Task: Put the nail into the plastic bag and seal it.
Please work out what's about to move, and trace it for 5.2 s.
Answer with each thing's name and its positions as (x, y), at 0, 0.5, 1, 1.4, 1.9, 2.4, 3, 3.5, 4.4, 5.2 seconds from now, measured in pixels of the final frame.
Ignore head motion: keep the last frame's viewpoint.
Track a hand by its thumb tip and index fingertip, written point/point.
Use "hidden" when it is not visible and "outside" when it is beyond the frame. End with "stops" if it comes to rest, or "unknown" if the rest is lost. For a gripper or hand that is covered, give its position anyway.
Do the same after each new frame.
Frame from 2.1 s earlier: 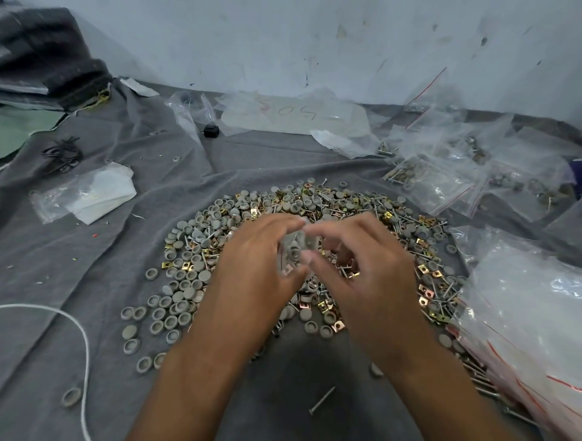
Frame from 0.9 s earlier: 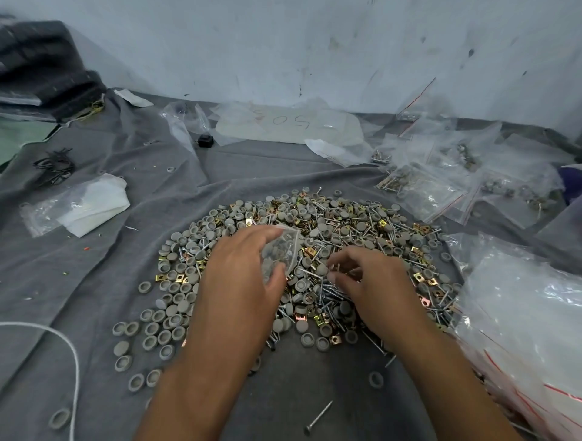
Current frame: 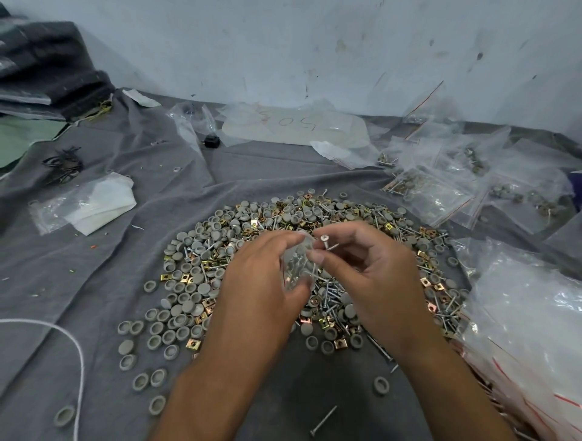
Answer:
small bunch of nails: (326, 243) (300, 256) hidden hidden hidden hidden hidden hidden hidden hidden
steel nail: hidden hidden hidden hidden (332, 275) (311, 251) hidden hidden hidden hidden
right hand: (312, 252)/(314, 233) (311, 255)/(310, 247) (341, 241)/(343, 234) (323, 294)/(331, 281) (341, 268)/(341, 268) (318, 255)/(324, 238) (330, 297)/(333, 286) (347, 260)/(354, 262) (332, 342)/(326, 308) (325, 321)/(323, 305)

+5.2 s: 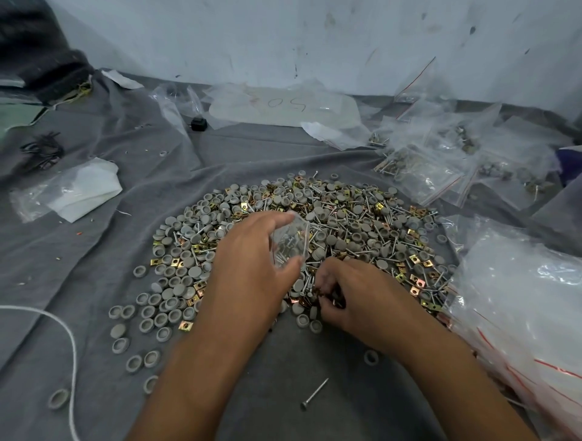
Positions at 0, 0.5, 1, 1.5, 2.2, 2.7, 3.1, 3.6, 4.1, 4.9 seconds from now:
copper square clip: (318, 293) (323, 234) (308, 223) hidden hidden hidden hidden hidden hidden hidden
copper square clip: hidden hidden hidden hidden hidden (305, 300) (317, 266) (307, 236) hidden hidden
right hand: (316, 299)/(314, 284) (325, 244)/(328, 226) (312, 227)/(313, 217) (323, 297)/(319, 293) (316, 274)/(307, 276) (296, 300)/(303, 293) (315, 270)/(320, 267) (312, 246)/(318, 236) (317, 228)/(317, 219) (312, 258)/(312, 250)

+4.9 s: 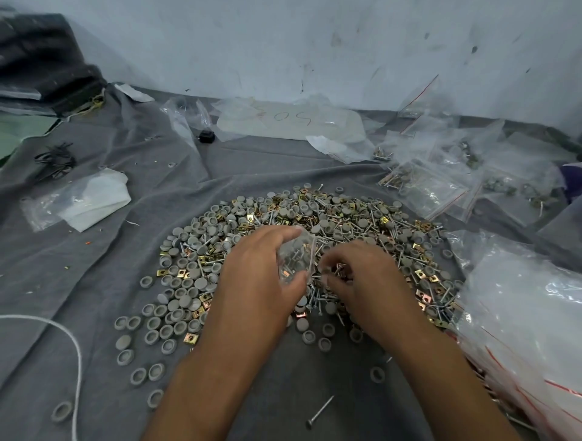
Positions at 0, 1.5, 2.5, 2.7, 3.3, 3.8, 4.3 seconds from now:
clear zip bag: (296, 256) (315, 251) (320, 269) (320, 277) (319, 280) (321, 273) (324, 264)
left hand: (308, 273)/(304, 227) (302, 240)/(287, 206) (312, 248)/(296, 215) (322, 260)/(307, 224) (326, 259)/(307, 227) (307, 241)/(290, 215) (298, 226)/(294, 203)
right hand: (318, 271)/(318, 263) (364, 229)/(385, 197) (345, 244)/(361, 213) (339, 250)/(352, 214) (325, 250)/(347, 213) (348, 240)/(360, 215) (363, 231)/(364, 211)

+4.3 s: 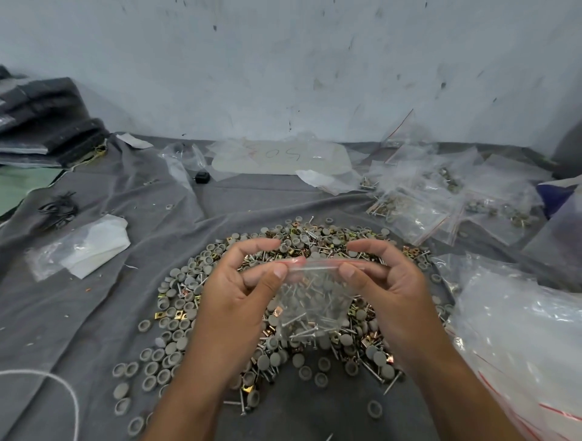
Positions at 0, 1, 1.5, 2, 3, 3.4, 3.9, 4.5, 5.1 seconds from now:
clear zip bag: (312, 300) (433, 209) stops
clear zip bag: hidden (536, 350) (536, 350) (366, 317) (304, 267) (304, 264) (284, 256) (283, 276) (281, 277)
left hand: (284, 267)/(279, 245) (290, 264)/(281, 240) (297, 269)/(288, 244) (328, 271)/(321, 261) (313, 302)/(304, 291) (305, 304)/(295, 283) (254, 269)/(263, 266) (271, 296)/(276, 275) (279, 302)/(268, 264)
right hand: (345, 267)/(345, 247) (495, 361)/(498, 320) (544, 369)/(535, 338) (366, 271)/(354, 247) (306, 280)/(321, 271) (303, 288)/(312, 266) (288, 318)/(289, 297) (279, 360)/(261, 341) (281, 362)/(269, 343)

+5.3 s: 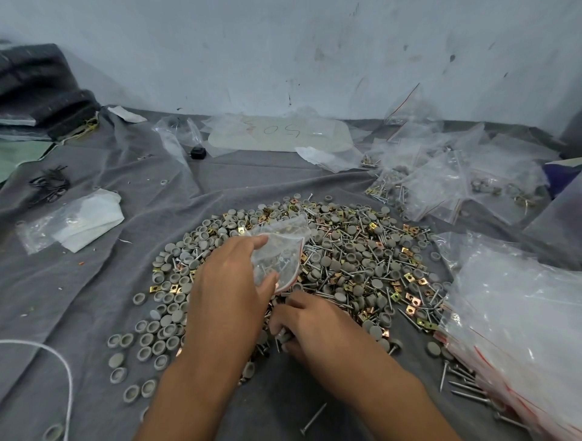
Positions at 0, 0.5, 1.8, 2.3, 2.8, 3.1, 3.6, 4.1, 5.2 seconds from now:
clear zip bag: (278, 252) (285, 248) (291, 251) (289, 249) (294, 253) stops
grey plastic caps: (284, 335) (304, 277) hidden hidden hidden hidden hidden hidden hidden
grey plastic cap: hidden hidden (295, 341) (291, 338) (313, 263) hidden hidden hidden hidden
grey plastic cap: hidden hidden (306, 356) (306, 356) (306, 356) (306, 356) (306, 356) (324, 245) hidden
left hand: (277, 275)/(265, 236) (282, 275)/(271, 236) (280, 263)/(279, 227) (277, 263)/(274, 223) (285, 269)/(281, 228) (284, 271)/(282, 229) (283, 269)/(280, 226) (285, 273)/(283, 232) (281, 270)/(279, 227)
right hand: (285, 329)/(270, 322) (298, 288)/(300, 273) (323, 255)/(321, 251) (285, 337)/(284, 324) (316, 261)/(318, 257) (315, 254)/(318, 243) (306, 366)/(304, 338) (327, 253)/(331, 242) (327, 279)/(317, 272)

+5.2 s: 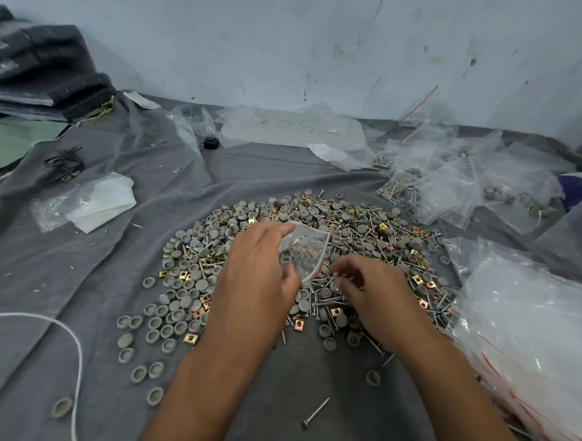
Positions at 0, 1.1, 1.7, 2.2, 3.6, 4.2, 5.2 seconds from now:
steel nail: hidden hidden hidden (323, 302) (324, 231) hidden hidden
left hand: (293, 263)/(293, 220) (300, 268)/(297, 220) stops
right hand: (336, 276)/(327, 267) (337, 235)/(348, 230) (334, 277)/(335, 268) (332, 300)/(323, 293) (337, 236)/(339, 222) (316, 305)/(315, 300) (333, 285)/(339, 267)

